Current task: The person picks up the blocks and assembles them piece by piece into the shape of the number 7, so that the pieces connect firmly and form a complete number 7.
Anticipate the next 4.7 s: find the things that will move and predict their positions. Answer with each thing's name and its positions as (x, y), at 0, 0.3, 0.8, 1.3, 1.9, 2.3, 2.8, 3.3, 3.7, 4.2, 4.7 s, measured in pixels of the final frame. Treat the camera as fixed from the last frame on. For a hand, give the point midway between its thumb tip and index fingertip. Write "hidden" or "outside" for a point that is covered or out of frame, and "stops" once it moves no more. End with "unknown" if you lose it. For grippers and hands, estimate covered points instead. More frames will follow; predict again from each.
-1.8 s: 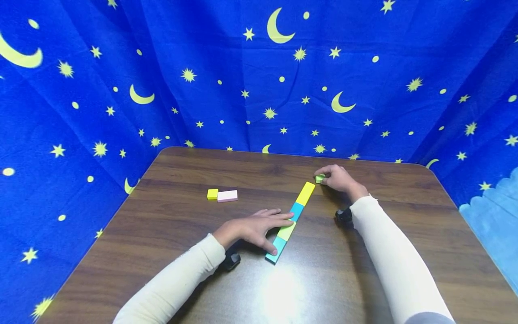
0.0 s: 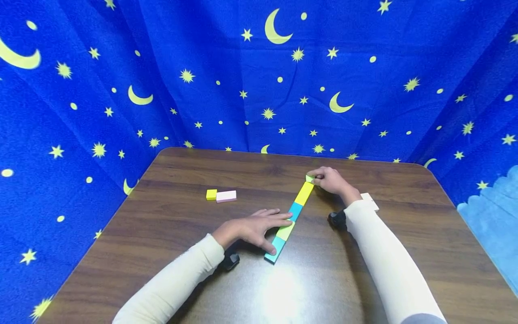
cream rectangular block: (370, 201) (370, 201) (370, 201) (370, 201) (368, 203) (367, 203) (367, 202) (361, 200) (359, 199) (352, 189) (334, 180)
right hand: (309, 178) (310, 176) (337, 179) (368, 191) (362, 198) (362, 201) (362, 201) (357, 199) (355, 197) (349, 187) (331, 177)

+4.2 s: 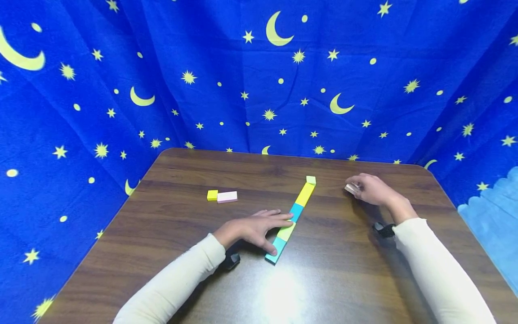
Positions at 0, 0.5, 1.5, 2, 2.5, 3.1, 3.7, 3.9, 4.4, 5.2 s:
cream rectangular block: (353, 190) (335, 180) (294, 174) (293, 177) stops
right hand: (349, 188) (332, 178) (293, 173) (291, 178) (294, 179) (304, 175) stops

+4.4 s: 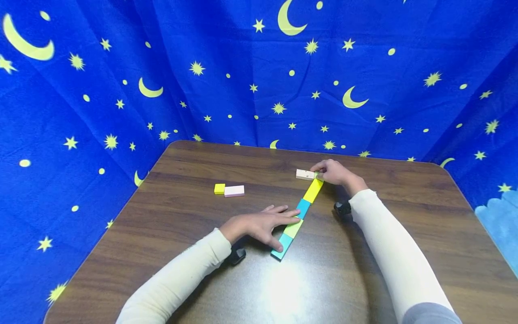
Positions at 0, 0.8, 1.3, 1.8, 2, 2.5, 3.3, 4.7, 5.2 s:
pink rectangular block: (234, 191) (234, 191) (234, 191) (234, 191) (234, 191) (234, 191) (237, 191) (254, 179) (262, 176)

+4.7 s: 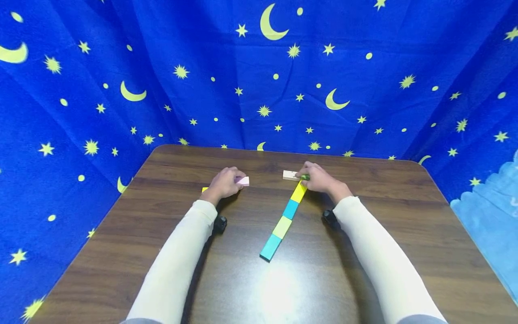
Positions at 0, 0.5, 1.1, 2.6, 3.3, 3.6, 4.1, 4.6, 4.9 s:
pink rectangular block: (241, 181) (250, 178) (258, 175) (275, 173) stops
left hand: (241, 182) (250, 177) (259, 175) (275, 173) (277, 173) (277, 174) (272, 170) (242, 174) (221, 182)

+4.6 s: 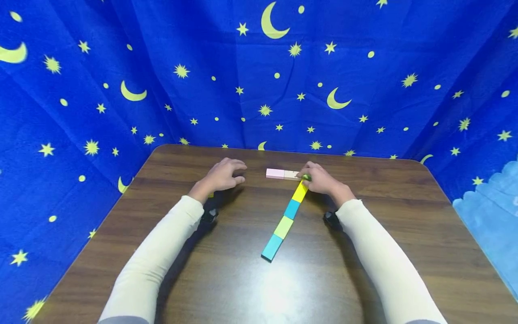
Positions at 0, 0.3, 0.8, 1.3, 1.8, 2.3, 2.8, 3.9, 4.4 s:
small yellow square block: (208, 191) (208, 191) (208, 191) (208, 191) (208, 190) (216, 186) (232, 179) (257, 172) (261, 172)
left hand: (243, 173) (222, 182) (211, 188) (210, 191) (209, 191) (215, 187) (232, 180) (257, 172) (261, 172)

